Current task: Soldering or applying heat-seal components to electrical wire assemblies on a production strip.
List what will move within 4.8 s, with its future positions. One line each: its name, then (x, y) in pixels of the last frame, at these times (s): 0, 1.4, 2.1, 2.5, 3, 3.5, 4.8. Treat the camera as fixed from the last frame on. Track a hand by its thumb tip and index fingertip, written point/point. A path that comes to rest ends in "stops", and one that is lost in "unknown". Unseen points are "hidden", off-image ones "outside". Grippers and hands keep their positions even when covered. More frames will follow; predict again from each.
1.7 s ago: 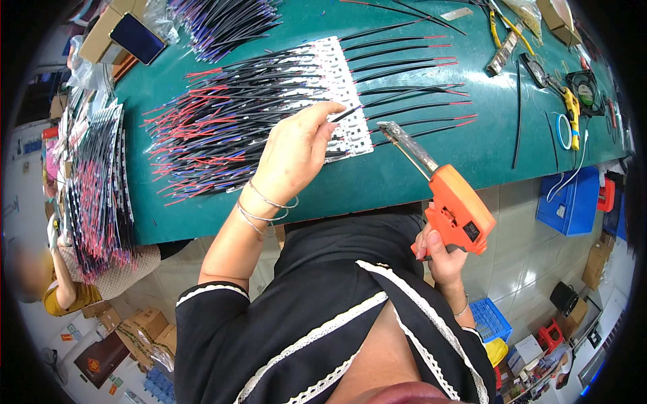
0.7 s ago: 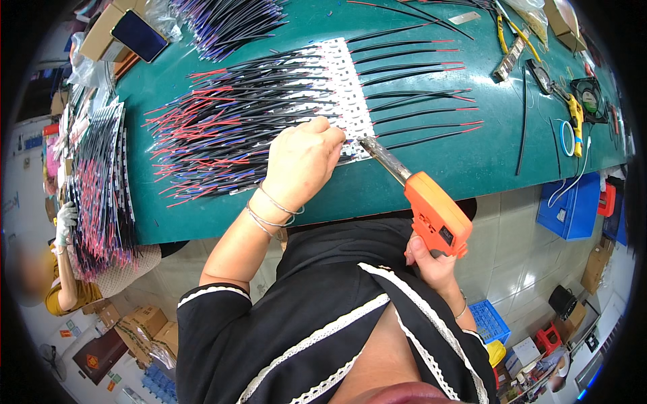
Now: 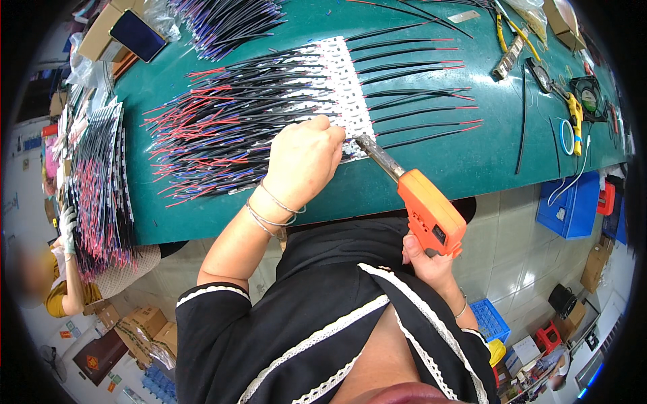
orange soldering gun: (429, 208) (435, 209) (456, 208) (489, 192) (484, 95) (532, 155) (525, 153)
left hand: (336, 146)/(338, 142) (340, 144)/(339, 141) (339, 145)/(337, 144) (335, 151)/(341, 142) (551, 338)/(583, 335) outside (133, 88)/(139, 87)
right hand: (405, 237)/(411, 223) (412, 238)/(415, 222) (431, 235)/(433, 212) (464, 218)/(463, 190) (499, 199)/(499, 172) (508, 170)/(506, 146) (485, 175)/(489, 142)

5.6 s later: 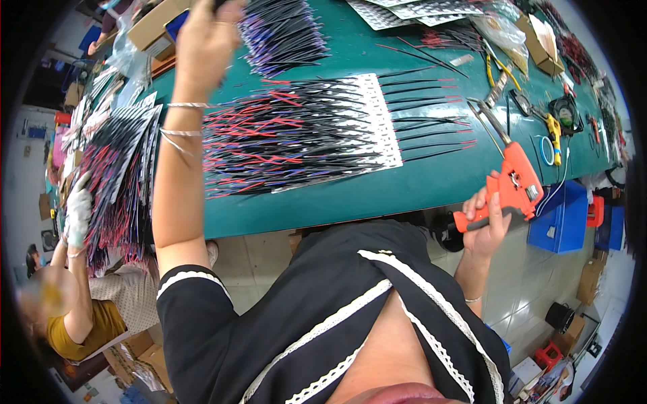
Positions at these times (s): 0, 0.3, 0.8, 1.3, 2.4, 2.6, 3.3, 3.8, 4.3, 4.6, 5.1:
orange soldering gun: (517, 179) (502, 169) (474, 181) (452, 191) (434, 196) (452, 193) (435, 199) (447, 197) (443, 198) (440, 199) (456, 193)
bunch of blue-tipped black wires: (222, 6) (372, 122) (361, 133) (367, 139) (374, 140) stops
left hand: (237, 5)/(239, 6) (375, 131)/(372, 120) (364, 143)/(358, 134) (369, 145)/(363, 138) stops
right hand: (497, 194)/(496, 173) (486, 188)/(481, 166) (462, 204)/(455, 182) (441, 214)/(439, 204) (422, 219)/(426, 207) (436, 215)/(439, 203) (420, 221)/(424, 208) (430, 220)/(434, 207) (425, 220)/(428, 205) (424, 221)/(427, 207) (442, 213)/(440, 200)

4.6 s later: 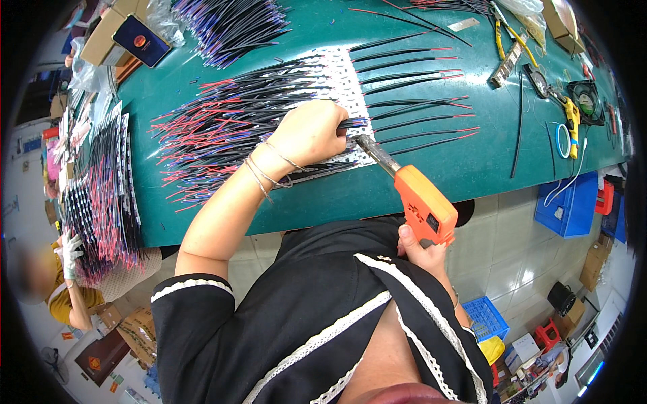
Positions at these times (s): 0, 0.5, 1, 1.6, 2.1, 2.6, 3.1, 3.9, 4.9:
orange soldering gun: (424, 202) (444, 197) (440, 188) (431, 185) (424, 184) (416, 188) (439, 188) (424, 191) (454, 171)
bunch of blue-tipped black wires: (349, 124) (344, 125) (332, 110) (333, 121) (336, 119) (342, 117) (344, 117) (345, 120) (331, 82)
left hand: (339, 135)/(334, 129) (340, 136)/(333, 130) (335, 116)/(333, 100) (336, 129)/(330, 116) (336, 129)/(327, 122) (339, 125)/(331, 119) (340, 126)/(334, 117) (341, 129)/(334, 120) (339, 88)/(342, 76)
right hand: (402, 228)/(409, 210) (423, 223)/(424, 203) (419, 215)/(421, 196) (410, 215)/(413, 196) (404, 213)/(408, 196) (395, 215)/(403, 198) (412, 214)/(422, 193) (400, 219)/(410, 198) (429, 197)/(430, 175)

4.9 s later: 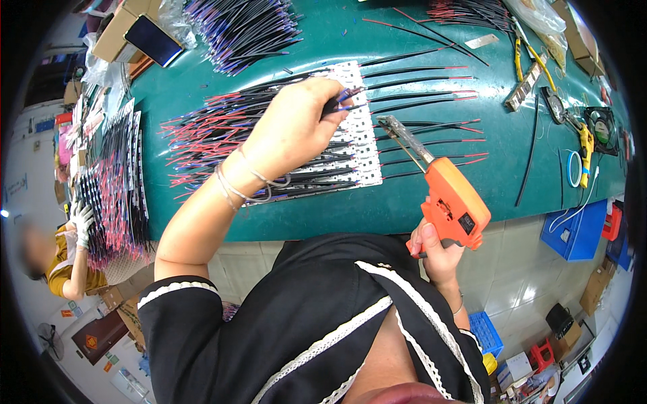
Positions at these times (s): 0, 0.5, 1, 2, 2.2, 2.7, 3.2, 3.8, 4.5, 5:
orange soldering gun: (455, 199) (432, 195) (424, 195) (429, 198) (419, 199) (435, 200) (432, 200) (424, 204) (460, 188) (430, 183)
bunch of blue-tipped black wires: (337, 102) (335, 120) (340, 123) (345, 123) (345, 123) (346, 122) (346, 124) (348, 126) (340, 93) (335, 112)
left hand: (343, 108)/(348, 96) (340, 129)/(329, 122) (339, 130)/(336, 122) (341, 132)/(339, 121) (340, 132)/(339, 121) (341, 133)/(340, 121) (341, 132)/(339, 123) (342, 133)/(339, 124) (339, 102)/(339, 89) (337, 118)/(329, 112)
right hand: (426, 224)/(431, 199) (409, 221)/(411, 209) (397, 223)/(403, 207) (401, 226)/(409, 206) (393, 225)/(401, 208) (400, 225)/(413, 205) (408, 223)/(410, 211) (400, 229)/(411, 209) (430, 211)/(435, 188) (403, 211)/(408, 192)

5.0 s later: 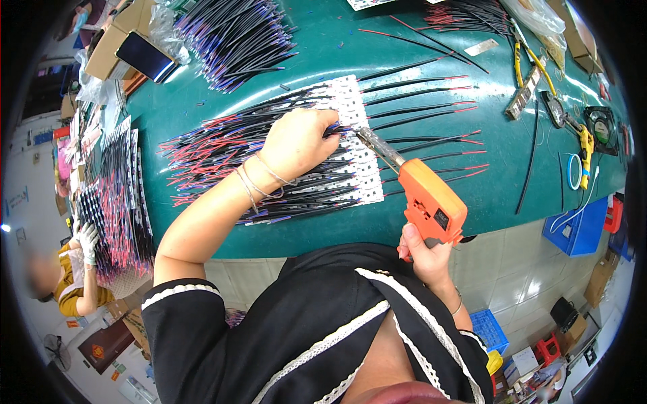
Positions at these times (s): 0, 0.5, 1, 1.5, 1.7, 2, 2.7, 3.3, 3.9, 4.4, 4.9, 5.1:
orange soldering gun: (431, 199) (430, 199) (416, 202) (437, 205) (441, 204) (429, 204) (426, 204) (433, 206) (420, 205) (418, 205) (412, 206) (439, 206)
right hand: (404, 228)/(409, 208) (406, 225)/(408, 218) (390, 230)/(401, 213) (407, 231)/(418, 210) (413, 228)/(417, 207) (402, 232)/(409, 210) (400, 229)/(405, 217) (406, 230)/(410, 213) (395, 228)/(403, 216) (392, 228)/(401, 215) (387, 230)/(399, 214) (409, 228)/(414, 209)

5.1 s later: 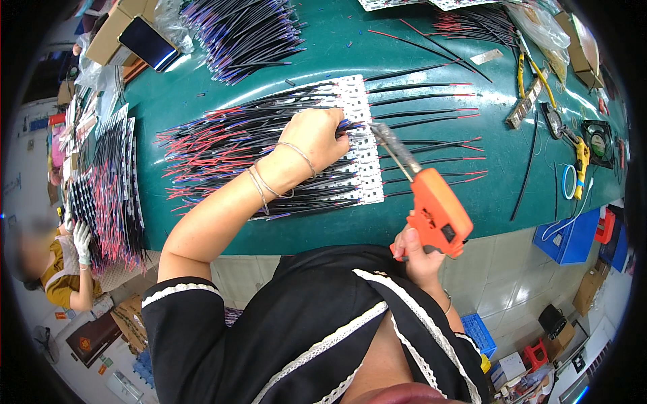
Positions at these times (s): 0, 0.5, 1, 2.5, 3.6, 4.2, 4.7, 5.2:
orange soldering gun: (439, 209) (468, 197) (499, 197) (513, 197) (434, 188) (420, 187) (414, 192) (433, 193)
bunch of blue-tipped black wires: (346, 127) (336, 126) outside outside (340, 114) stops
left hand: (344, 135)/(334, 128) (346, 133)/(332, 127) outside outside (337, 122)/(333, 111) stops
right hand: (408, 230)/(414, 211) (442, 216)/(442, 193) (475, 212)/(476, 189) (489, 212)/(490, 186) (407, 216)/(409, 198) (394, 212)/(399, 203) (386, 219)/(400, 199) (405, 218)/(411, 200)

